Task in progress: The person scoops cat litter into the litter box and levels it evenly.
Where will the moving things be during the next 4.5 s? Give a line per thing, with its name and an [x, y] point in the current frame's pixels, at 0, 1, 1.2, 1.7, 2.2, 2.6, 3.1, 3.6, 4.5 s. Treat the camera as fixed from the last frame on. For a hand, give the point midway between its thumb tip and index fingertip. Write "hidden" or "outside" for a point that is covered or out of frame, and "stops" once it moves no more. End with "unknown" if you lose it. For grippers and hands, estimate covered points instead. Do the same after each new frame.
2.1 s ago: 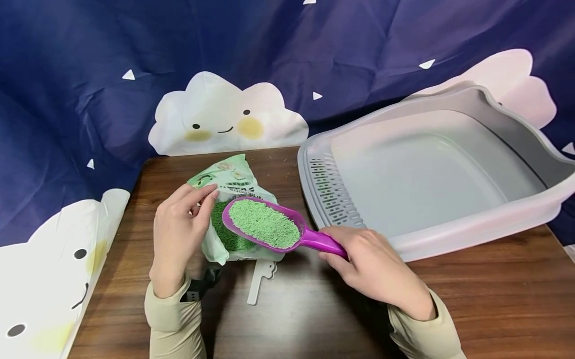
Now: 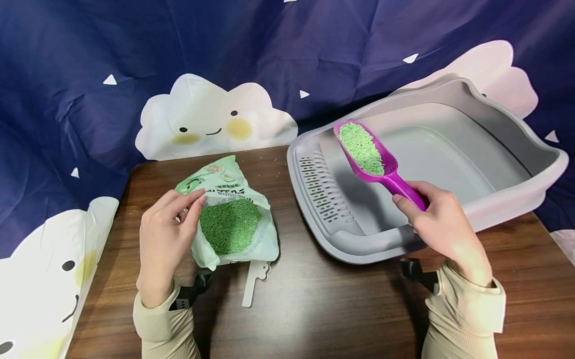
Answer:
purple plastic scoop: [375, 163] [389, 159] [389, 160] [390, 163] [391, 166] [391, 168] [392, 170] [394, 170] [396, 169]
right hand: [401, 194] [409, 189] [410, 189] [413, 189] [415, 190] [417, 189] stops

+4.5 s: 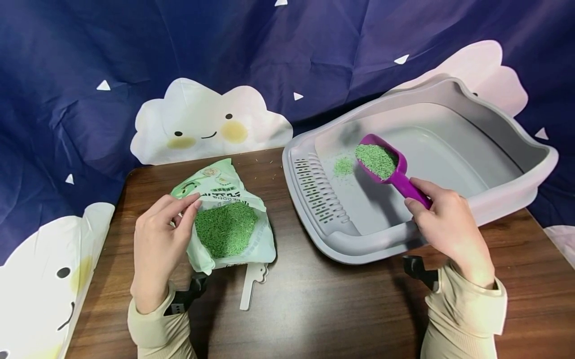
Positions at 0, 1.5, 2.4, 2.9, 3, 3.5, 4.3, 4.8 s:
purple plastic scoop: [390, 169] [395, 166] [396, 156] [397, 144] [398, 138] [338, 175] [297, 243] [276, 257]
right hand: [414, 188] [415, 187] [421, 187] [420, 177] [424, 175] [391, 207] [348, 262] [319, 274]

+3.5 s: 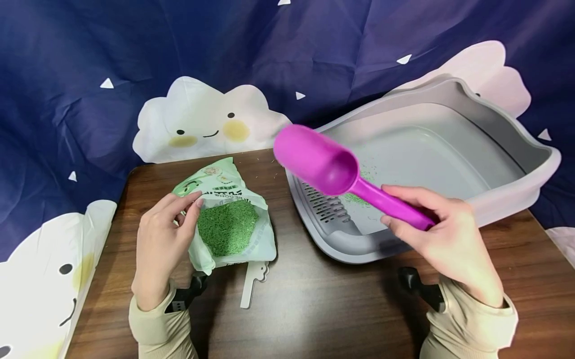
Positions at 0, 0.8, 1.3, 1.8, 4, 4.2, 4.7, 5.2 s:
purple plastic scoop: [340, 175] [298, 242] [277, 256] [268, 254] [254, 231] [251, 229] [248, 231] [246, 234]
right hand: [392, 206] [349, 261] [319, 273] [304, 270] [288, 251] [280, 246] [282, 250] [287, 256]

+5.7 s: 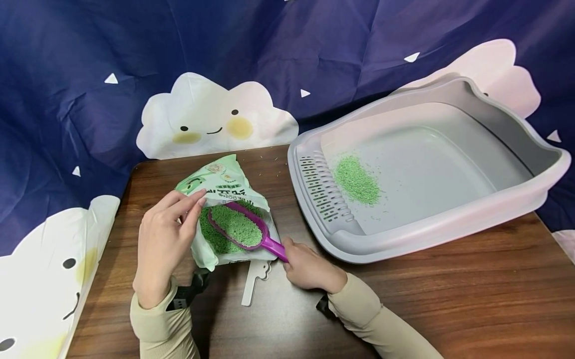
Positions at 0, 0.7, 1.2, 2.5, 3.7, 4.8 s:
purple plastic scoop: [250, 232] [250, 233] [250, 234] [257, 231] [277, 230] [324, 189]
right hand: [292, 260] [293, 262] [292, 262] [297, 252] [326, 247] [366, 213]

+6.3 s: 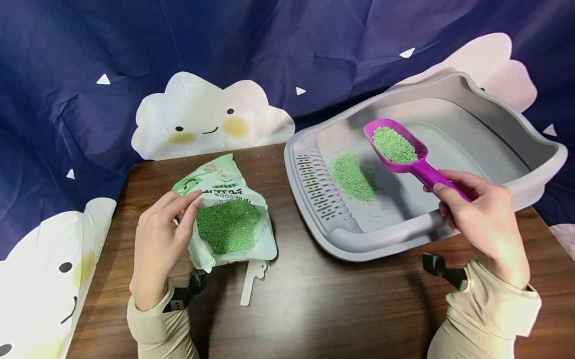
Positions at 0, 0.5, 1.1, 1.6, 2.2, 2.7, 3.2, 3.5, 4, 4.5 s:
purple plastic scoop: [411, 159] [417, 164] [421, 170] [424, 173] [426, 173] [431, 171] [434, 166] [433, 158] [435, 154] [423, 152]
right hand: [437, 182] [444, 184] [450, 186] [451, 187] [454, 186] [456, 185] [457, 184] [458, 184] [460, 179] [459, 176]

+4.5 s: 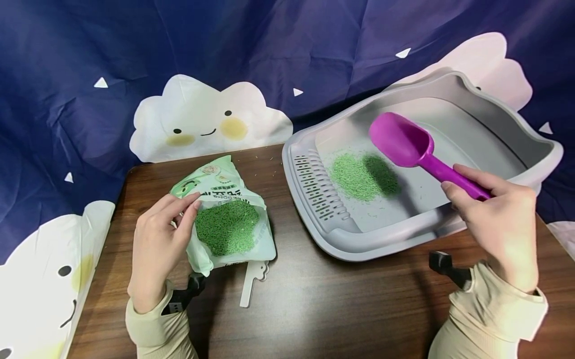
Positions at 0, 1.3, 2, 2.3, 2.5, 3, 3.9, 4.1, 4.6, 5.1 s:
purple plastic scoop: [420, 152] [301, 234] [283, 245] [274, 248] [274, 249] [262, 246] [255, 237] [251, 232] [249, 237] [241, 234]
right hand: [456, 175] [349, 239] [311, 254] [301, 260] [299, 261] [288, 247] [282, 236] [280, 236] [278, 259] [269, 253]

